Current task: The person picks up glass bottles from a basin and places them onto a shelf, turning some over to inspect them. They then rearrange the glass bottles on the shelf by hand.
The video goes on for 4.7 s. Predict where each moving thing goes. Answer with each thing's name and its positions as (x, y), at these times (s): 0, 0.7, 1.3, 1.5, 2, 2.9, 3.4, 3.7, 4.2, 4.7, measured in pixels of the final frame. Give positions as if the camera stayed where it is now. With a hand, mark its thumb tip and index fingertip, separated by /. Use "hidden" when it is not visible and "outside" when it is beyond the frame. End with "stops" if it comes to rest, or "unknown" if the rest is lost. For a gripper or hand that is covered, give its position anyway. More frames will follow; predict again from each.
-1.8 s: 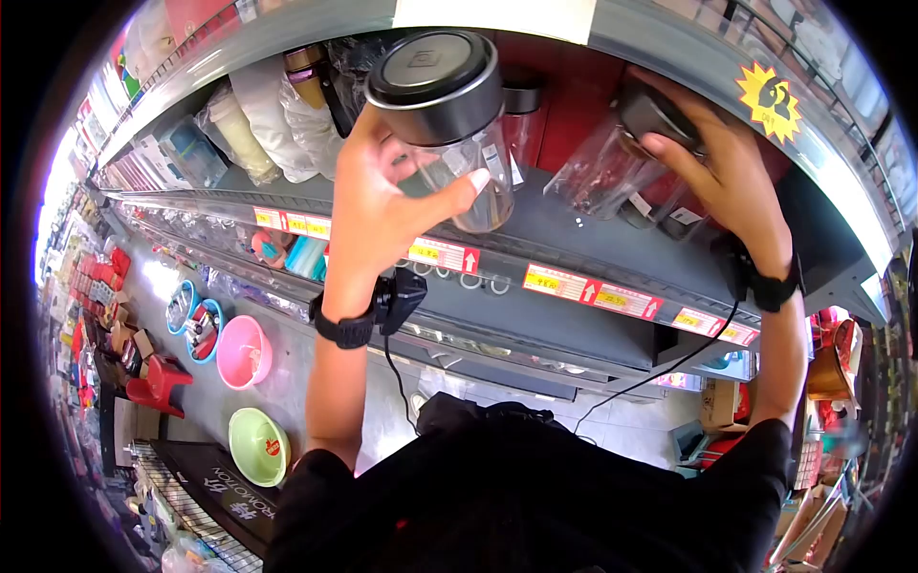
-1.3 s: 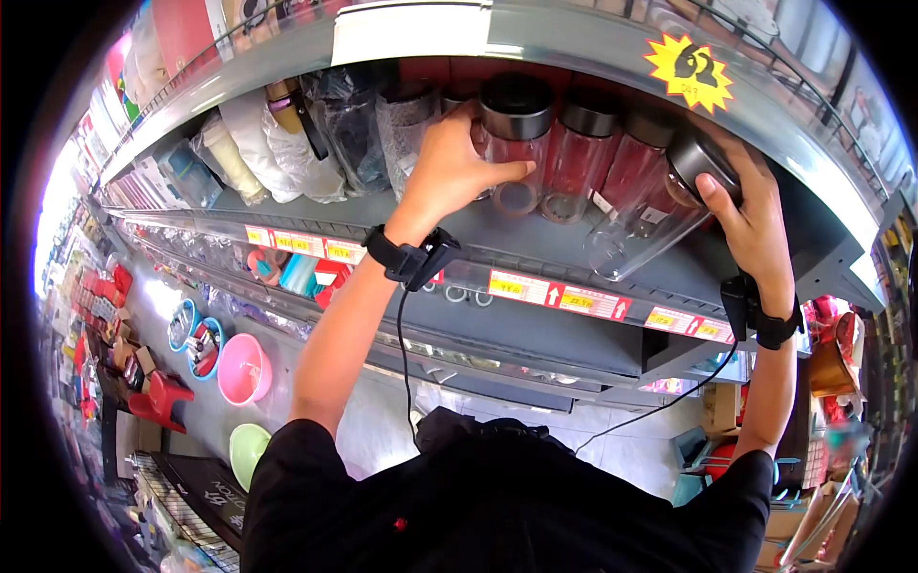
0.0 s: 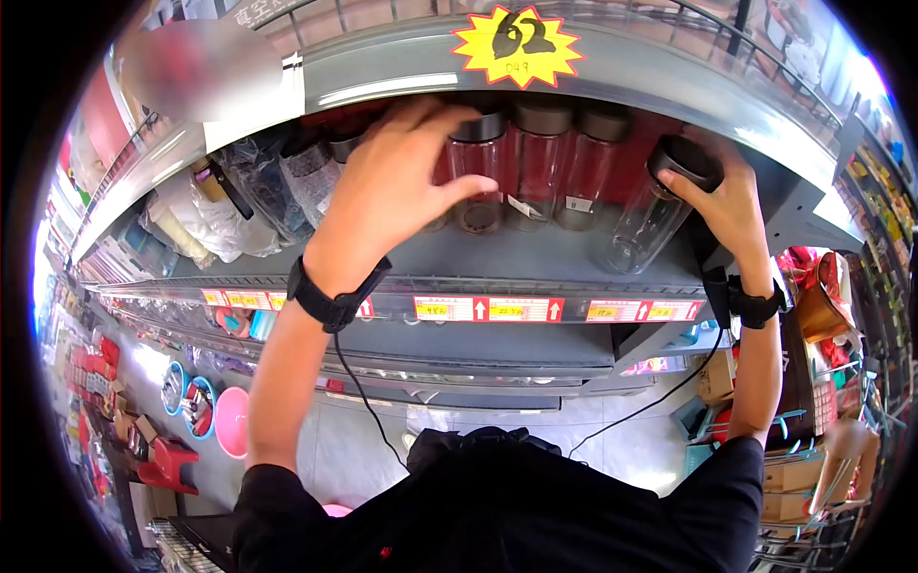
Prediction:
glass bottle with black and steel lid: (656, 205) (662, 205) (573, 184) (548, 174) (537, 170) (535, 170) (535, 170) (535, 170) (535, 170) hidden
glass bottle with silver lid: (536, 163) (537, 171) (471, 212) (457, 221) (460, 217) (665, 187) (634, 173) (636, 170) (551, 176) hidden
left hand: (483, 183)/(472, 111) (546, 166)/(547, 95) (477, 230)/(447, 104) (462, 244)/(427, 110) (465, 253)/(428, 109) (494, 202)/(465, 145) (421, 314)/(413, 260) (380, 344)/(375, 303) (304, 405)/(301, 378) (330, 445)/(326, 430)
right hand: (665, 174)/(687, 134) (666, 181)/(695, 129) (572, 169)/(580, 104) (532, 157)/(539, 94) (534, 126)/(535, 71) (667, 191)/(699, 151) (638, 177)/(655, 146) (637, 175)/(656, 145) (540, 294)/(547, 261) (416, 474)/(420, 461)

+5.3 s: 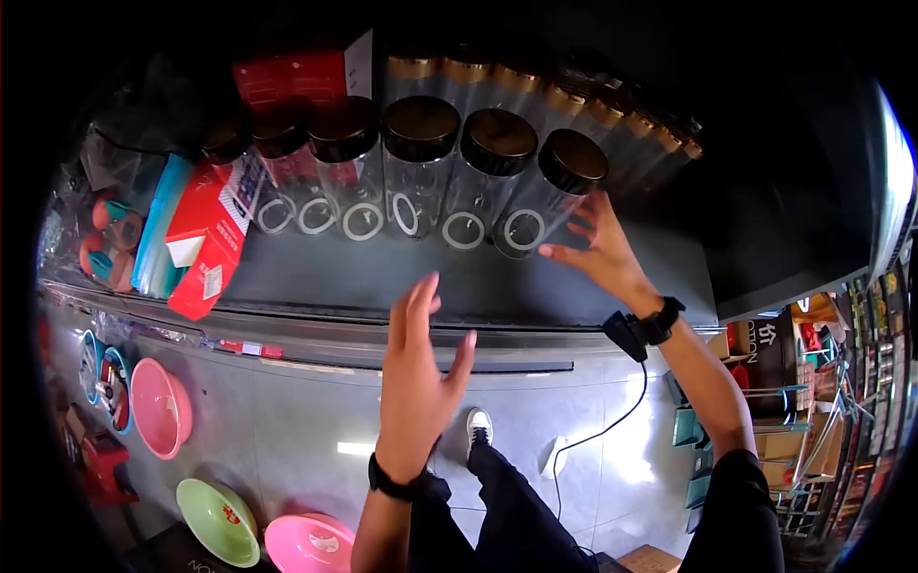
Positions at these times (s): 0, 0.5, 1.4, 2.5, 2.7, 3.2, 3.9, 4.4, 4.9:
clear bottle with dark lid and white ring: (549, 193) (574, 194) (709, 222) (680, 184) (672, 179) (672, 179) (672, 179) hidden hidden
clear bottle with dark lid and white ring: (482, 176) (481, 171) (635, 192) (645, 175) (642, 177) (642, 177) (642, 177) hidden hidden
clear bottle with dark lid and tilted white ring: (416, 166) (416, 166) (416, 166) (416, 166) (416, 166) (416, 166) (628, 180) (678, 181) (667, 190)
clear bottle with dark lid and white ring: (353, 169) (353, 169) (353, 169) (353, 169) (353, 169) (354, 171) (497, 173) (605, 170) (603, 170)
left hand: (463, 335)/(433, 282) (499, 191)/(509, 118) (682, 201)/(684, 150) (666, 203)/(639, 168) (667, 234)/(651, 208) (348, 180)/(331, 103) (531, 179)/(522, 103) (641, 175)/(637, 114) (636, 177)/(640, 119)
right hand: (541, 252)/(575, 181) (532, 235)/(550, 186) (673, 240)/(678, 212) (666, 207)/(673, 179) (693, 219)/(708, 199) (431, 217)/(463, 128) (568, 188)/(604, 127) (646, 178)/(671, 144) (648, 182)/(678, 137)

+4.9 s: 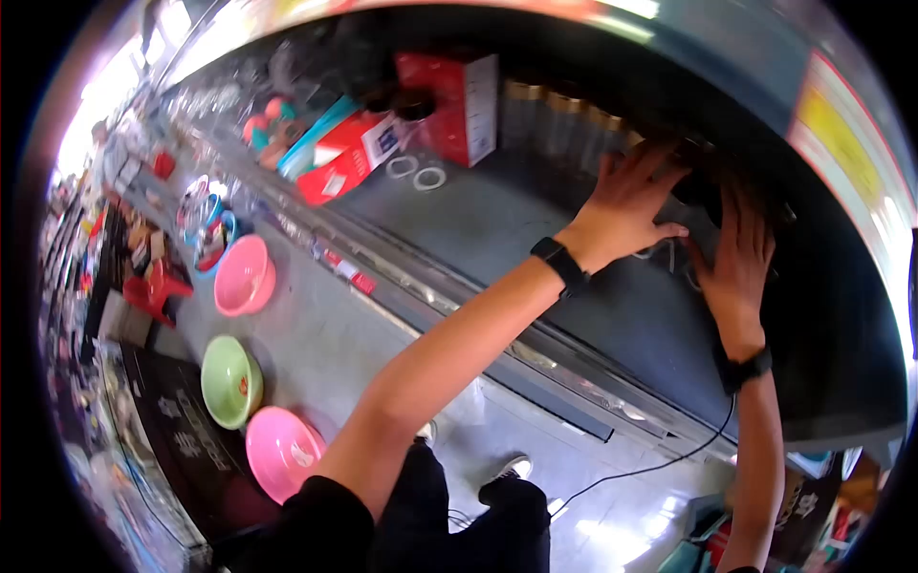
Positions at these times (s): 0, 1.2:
clear bottle with dark lid and tilted white ring: (686, 226) (673, 207)
clear bottle with dark lid and white ring: (656, 212) (645, 184)
clear bottle with dark lid and white ring: (422, 140) (533, 177)
clear bottle with dark lid and white ring: (390, 136) (484, 167)
left hand: (678, 222)/(685, 162) (485, 161)/(476, 108)
right hand: (695, 234)/(726, 188) (522, 175)/(541, 119)

